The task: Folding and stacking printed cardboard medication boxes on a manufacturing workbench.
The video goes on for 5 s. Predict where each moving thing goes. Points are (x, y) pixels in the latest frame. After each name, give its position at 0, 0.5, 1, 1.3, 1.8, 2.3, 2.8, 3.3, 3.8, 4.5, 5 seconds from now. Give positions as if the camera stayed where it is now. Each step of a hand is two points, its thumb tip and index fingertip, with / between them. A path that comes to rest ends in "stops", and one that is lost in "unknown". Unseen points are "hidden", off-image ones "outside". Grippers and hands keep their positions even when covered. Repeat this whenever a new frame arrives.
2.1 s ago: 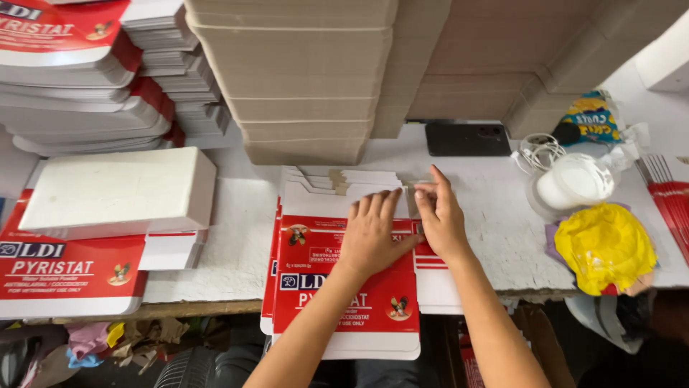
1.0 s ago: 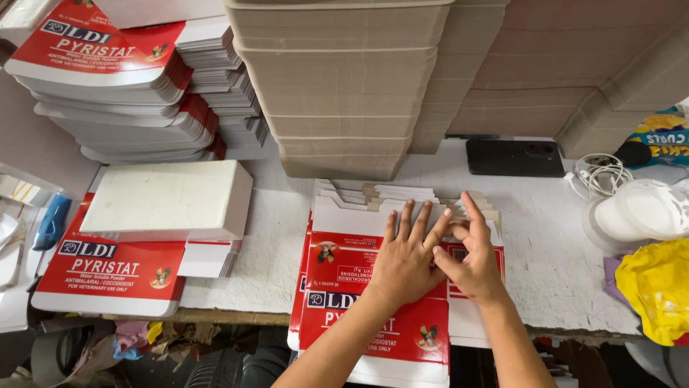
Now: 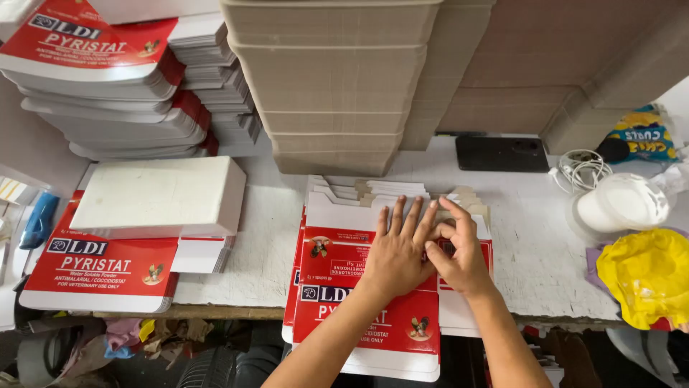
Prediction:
stack of folded red and white cartons: (375, 274) (375, 282) (377, 283) (377, 278) (377, 283) (377, 287) (381, 295) (410, 238) (381, 220) (387, 236) (362, 297)
left hand: (437, 263)/(430, 209) (438, 262)/(428, 209) (436, 261)/(435, 213) (446, 265)/(429, 212) (443, 243)/(414, 197) (371, 296)/(327, 235) (326, 271)/(310, 252) (305, 278)/(287, 241) (290, 243)/(257, 185) (299, 273)/(292, 248) (285, 299)/(278, 275)
right hand: (429, 252)/(442, 206) (429, 249)/(444, 203) (427, 253)/(447, 206) (458, 234)/(475, 195) (451, 266)/(478, 225) (453, 267)/(479, 227) (473, 267)/(511, 218) (521, 249)/(580, 196) (497, 236)/(538, 184) (472, 260)/(514, 189) (480, 278)/(518, 210)

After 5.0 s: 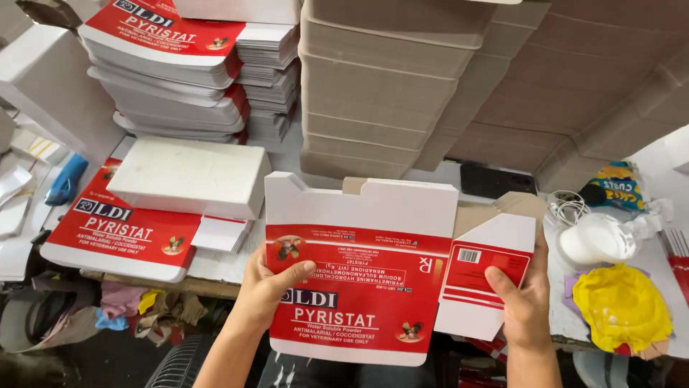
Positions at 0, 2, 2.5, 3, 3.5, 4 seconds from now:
stack of folded red and white cartons: (379, 269) hidden hidden hidden (144, 189) (162, 190)
white rectangular block: (189, 176) (189, 176) (207, 171) (324, 219) (381, 248) (382, 249)
right hand: (484, 267)/(524, 215) (195, 212)/(200, 128) (209, 200)/(192, 123) (320, 252)/(334, 175) (372, 284)/(386, 199) (374, 284)/(387, 198)

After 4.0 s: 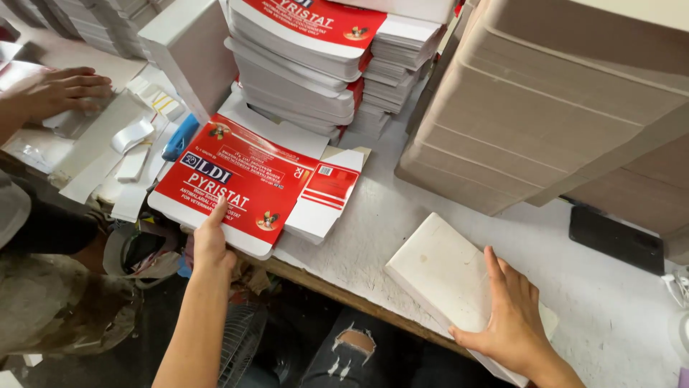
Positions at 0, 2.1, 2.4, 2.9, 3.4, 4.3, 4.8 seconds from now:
stack of folded red and white cartons: (253, 178) (228, 192) stops
white rectangular block: (465, 293) (287, 159) stops
red and white Pyristat carton blank: hidden hidden (419, 294) (474, 320) stops
left hand: (223, 199)/(225, 196) (333, 293)/(339, 270) (355, 281)/(359, 262) (461, 298)/(454, 262) (461, 308)/(457, 270) (470, 367)/(460, 308) outside/(464, 331)

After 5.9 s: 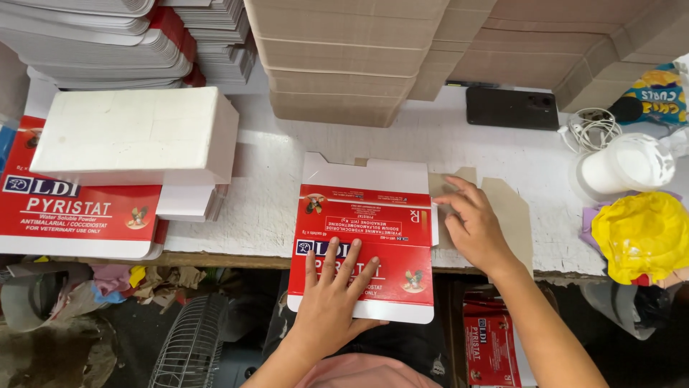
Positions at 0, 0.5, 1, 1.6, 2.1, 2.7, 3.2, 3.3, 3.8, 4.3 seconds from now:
red and white Pyristat carton blank: (377, 235) (377, 235) (380, 228) (377, 232) (377, 229) (375, 236) (373, 238) (373, 239) (373, 242) (399, 293)
red and white Pyristat carton blank: hidden hidden hidden hidden hidden hidden hidden hidden (359, 19) (341, 252)
left hand: (386, 320)/(374, 259) (387, 319)/(376, 257) (366, 308)/(372, 264) (362, 275)/(348, 236) (351, 262)/(324, 214) (441, 257)/(439, 214) (439, 258)/(436, 215) (437, 259)/(435, 215) (438, 260)/(436, 216) (438, 258)/(427, 239)
right hand: (450, 215)/(436, 204) (463, 262)/(445, 248) (506, 220)/(544, 181) (448, 227)/(468, 186) (447, 229)/(465, 192) (460, 208)/(484, 157) unknown

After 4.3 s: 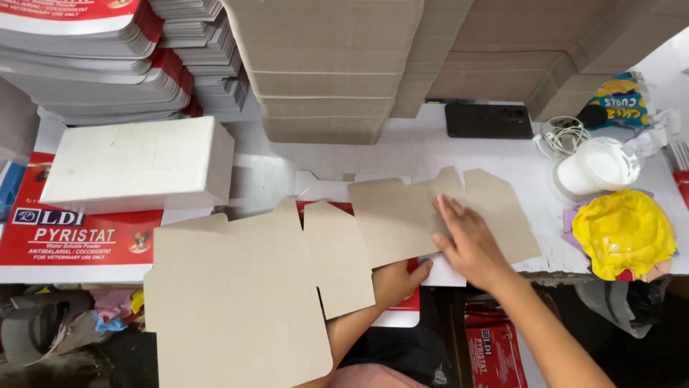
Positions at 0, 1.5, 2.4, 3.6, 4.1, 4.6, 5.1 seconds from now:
red and white Pyristat carton blank: (396, 296) (443, 253) stops
red and white Pyristat carton blank: (339, 259) (374, 241) (372, 235) (375, 237) (375, 236) (375, 237) (372, 231)
left hand: (432, 261)/(421, 245) (339, 241)/(315, 205) (363, 290)/(344, 224) (378, 324)/(365, 256) (380, 322)/(365, 258) (381, 323)/(365, 257) (370, 315)/(363, 261)
right hand: (436, 233)/(443, 193) (429, 237)/(452, 192) (566, 178)/(618, 146) (503, 218)/(492, 199) (442, 217)/(429, 206) (452, 247)/(432, 236) (493, 224)/(508, 185)

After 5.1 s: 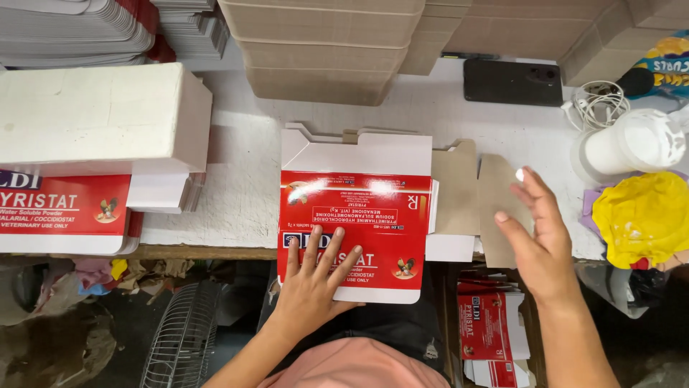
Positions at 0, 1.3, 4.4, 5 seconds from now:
red and white Pyristat carton blank: (368, 216) (369, 219) (373, 230) (398, 298)
red and white Pyristat carton blank: hidden hidden outside (344, 214)
left hand: (362, 305)/(357, 248) (364, 308)/(356, 249) (434, 242)/(433, 201) (435, 248)/(429, 232)
right hand: (506, 214)/(528, 170) (528, 203)/(550, 170) outside (455, 217)/(474, 175)

